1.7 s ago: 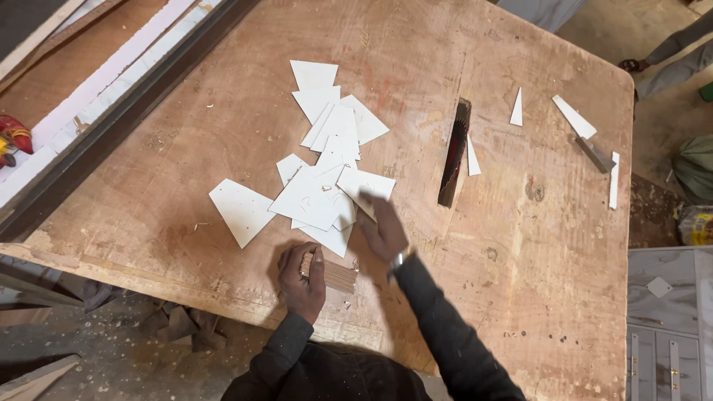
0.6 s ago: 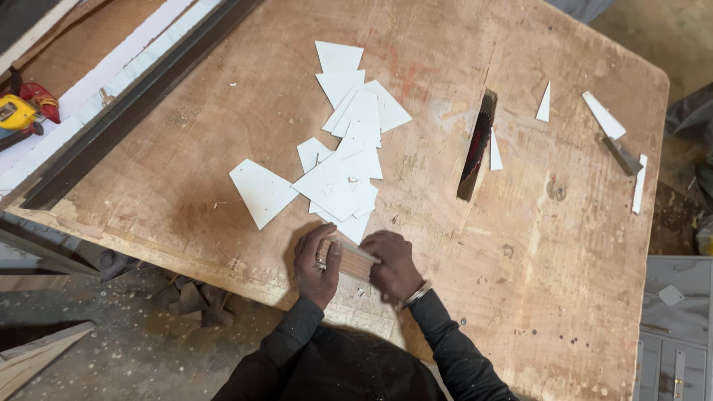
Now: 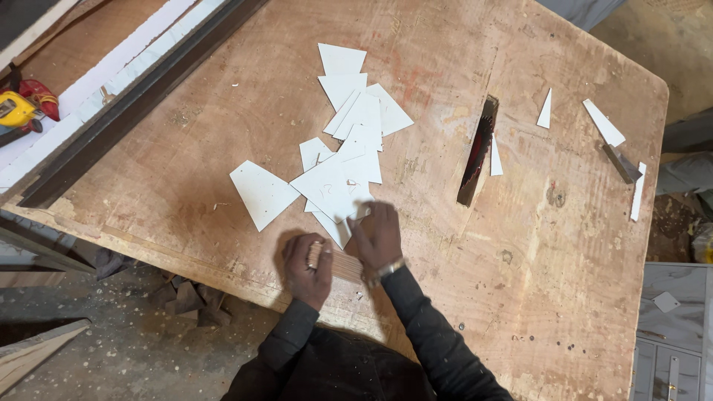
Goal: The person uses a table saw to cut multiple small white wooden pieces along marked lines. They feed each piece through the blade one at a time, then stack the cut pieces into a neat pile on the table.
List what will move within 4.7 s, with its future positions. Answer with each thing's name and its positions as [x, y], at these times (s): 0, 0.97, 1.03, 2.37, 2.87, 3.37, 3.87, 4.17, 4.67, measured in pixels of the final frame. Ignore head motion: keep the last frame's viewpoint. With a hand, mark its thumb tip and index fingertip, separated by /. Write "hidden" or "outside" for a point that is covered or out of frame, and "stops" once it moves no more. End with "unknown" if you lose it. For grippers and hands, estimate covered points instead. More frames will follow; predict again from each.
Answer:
stack of brown-edged wooden pieces: [338, 264] [335, 258] [336, 259] [337, 267] [336, 271] [337, 275] [338, 281] [339, 282] [334, 277]
white trapezoid wooden piece: [326, 189] [326, 189] [326, 189] [342, 205] [350, 204] [381, 180] [377, 158] [370, 144] [404, 206]
white trapezoid wooden piece: [356, 203] [343, 235] [339, 239] hidden hidden hidden hidden hidden hidden
left hand: [325, 242]/[322, 241] [325, 239]/[318, 222] [326, 241]/[318, 224] [326, 248]/[324, 238] [327, 252]/[324, 242] [328, 260]/[325, 249] [329, 269]/[326, 257] [330, 269]/[326, 257] [322, 259]/[321, 251]
right hand: [348, 221]/[360, 204] [350, 248]/[341, 235] [347, 250]/[336, 236] [352, 208]/[369, 163] [366, 209]/[348, 166] [393, 171]/[357, 156] [391, 157]/[364, 139] [385, 140]/[338, 111] [421, 226]/[426, 208]

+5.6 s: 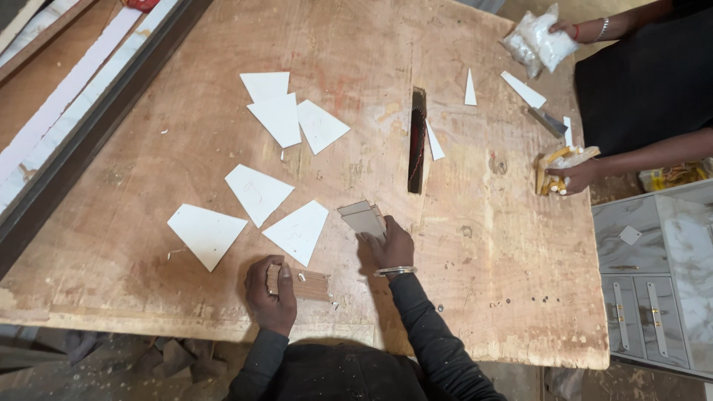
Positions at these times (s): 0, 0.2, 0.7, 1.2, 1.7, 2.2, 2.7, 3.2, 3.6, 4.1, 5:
stack of brown-edged wooden pieces: [301, 284] [301, 284] [298, 285] [299, 287] [333, 290] [336, 280] [336, 289] [312, 286] [316, 287] [320, 289] [272, 296]
white trapezoid wooden piece: [364, 221] [377, 220] [372, 234] [363, 240] [342, 267] hidden hidden hidden hidden hidden hidden
left hand: [285, 268]/[280, 260] [284, 268]/[279, 261] [282, 271]/[277, 263] [284, 272]/[279, 264] [322, 272]/[320, 260] [337, 271]/[328, 249] [323, 272]/[322, 255] [308, 274]/[292, 253] [306, 274]/[297, 256] [306, 277]/[297, 259] [249, 287]/[240, 277]
right hand: [365, 234]/[382, 224] [371, 229]/[381, 217] [358, 237]/[367, 227] [371, 253]/[379, 239] [351, 276]/[352, 263] [347, 269]/[342, 258] [337, 312]/[337, 263] [320, 309]/[321, 254] [311, 298]/[335, 251] [331, 301]/[350, 254] [286, 265]/[291, 241]

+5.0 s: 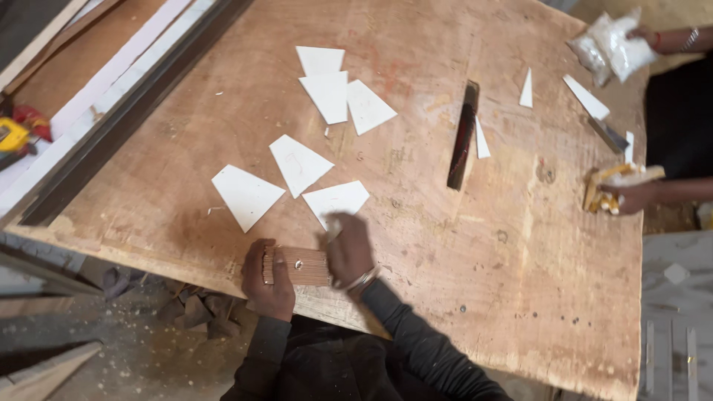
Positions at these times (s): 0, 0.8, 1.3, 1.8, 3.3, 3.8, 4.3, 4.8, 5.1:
stack of brown-edged wooden pieces: [297, 266] [308, 271] [309, 271] [308, 269] [303, 271] [305, 245] [307, 246] [306, 240] [305, 237]
white trapezoid wooden piece: [336, 200] [327, 185] [337, 182] [351, 182] [361, 245] [359, 185] [330, 98] [315, 94] outside
white trapezoid wooden piece: [300, 164] [299, 164] [323, 177] hidden hidden hidden hidden hidden hidden
left hand: [278, 254]/[271, 243] [291, 262]/[281, 247] [295, 263]/[288, 249] [295, 260]/[288, 245] [288, 260]/[279, 246] [289, 233]/[282, 219] [292, 236]/[284, 221] [369, 182]/[368, 163] outside
right hand: [315, 239]/[322, 217] [330, 171]/[309, 175] [346, 176]/[293, 164] [360, 192]/[337, 159] [371, 249]/[363, 220] [372, 198]/[371, 179] [316, 113]/[346, 87] [316, 108]/[369, 88] [698, 182]/outside

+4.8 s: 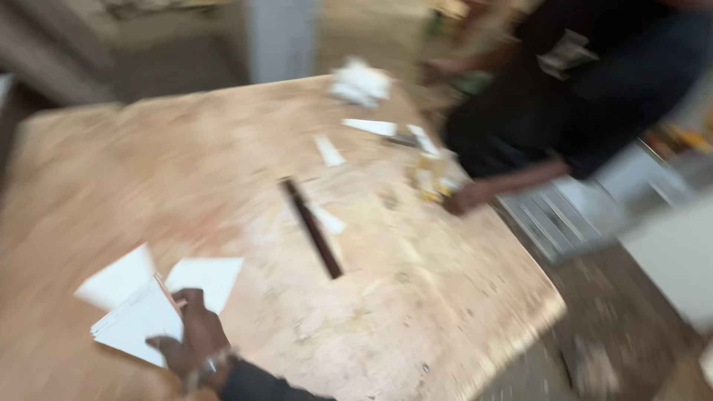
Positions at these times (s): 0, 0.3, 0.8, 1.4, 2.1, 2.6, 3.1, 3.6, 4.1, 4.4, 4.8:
white trapezoid wooden piece: [139, 324] [505, 169] [254, 212] [127, 292] [252, 280] [246, 271] [264, 271] [337, 335] [343, 392] [313, 357] [302, 337]
white trapezoid wooden piece: [208, 281] [208, 281] [208, 281] [208, 281] [208, 281] [228, 292] [239, 291] hidden hidden hidden hidden
left hand: [263, 364]/[248, 349] [526, 236]/[530, 210] outside outside outside outside outside outside outside outside outside
right hand: [153, 332]/[193, 270] [477, 196]/[496, 186] [255, 227]/[268, 197] [120, 298]/[161, 257] [252, 268]/[247, 272] [227, 279]/[200, 293] [286, 257]/[220, 257] [344, 346]/[326, 306] [357, 396]/[352, 345] [333, 358]/[325, 342] [302, 349]/[309, 327]

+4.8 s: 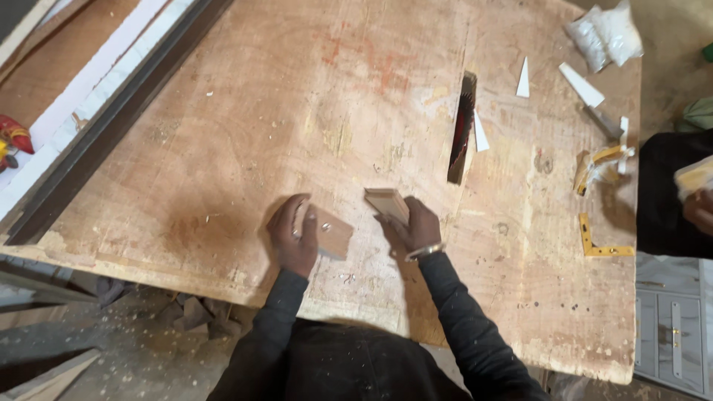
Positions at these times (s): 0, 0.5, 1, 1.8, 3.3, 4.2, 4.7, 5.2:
stack of brown-edged wooden pieces: [324, 229] [349, 223] [341, 231] [340, 227] [325, 228] [337, 222] [338, 211] [385, 232]
left hand: [311, 208]/[308, 195] [344, 208]/[332, 180] [338, 216]/[333, 191] [337, 211]/[331, 191] [354, 244]/[344, 203] [345, 229]/[335, 189] [360, 229]/[346, 186] [363, 233]/[371, 217]
right hand: [382, 212]/[397, 203] [346, 221]/[350, 197] [333, 262]/[359, 201] [327, 243]/[357, 200] [318, 247]/[324, 181] [316, 233]/[360, 183] [332, 209]/[352, 184] [401, 233]/[411, 212]

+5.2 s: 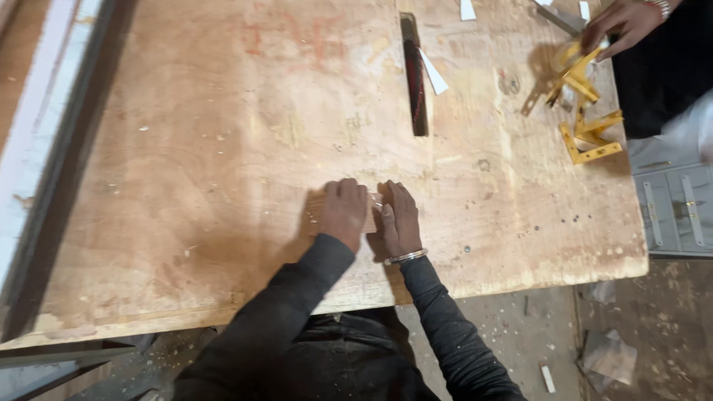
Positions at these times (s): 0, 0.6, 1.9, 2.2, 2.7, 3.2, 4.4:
stack of brown-edged wooden pieces: [369, 207] [359, 208] [341, 218] [339, 219] [334, 219] [329, 221] [330, 203]
left hand: [346, 215]/[350, 197] [346, 210]/[343, 198] [358, 245]/[332, 194] [363, 244]/[331, 192] [359, 228]/[341, 190] [370, 240]/[350, 204] [311, 211]/[318, 185]
right hand: [384, 203]/[389, 178] [360, 232]/[376, 181] [335, 248]/[343, 189] [333, 251]/[343, 181] [312, 229]/[337, 163] [313, 208]/[328, 160] [423, 258]/[425, 246]

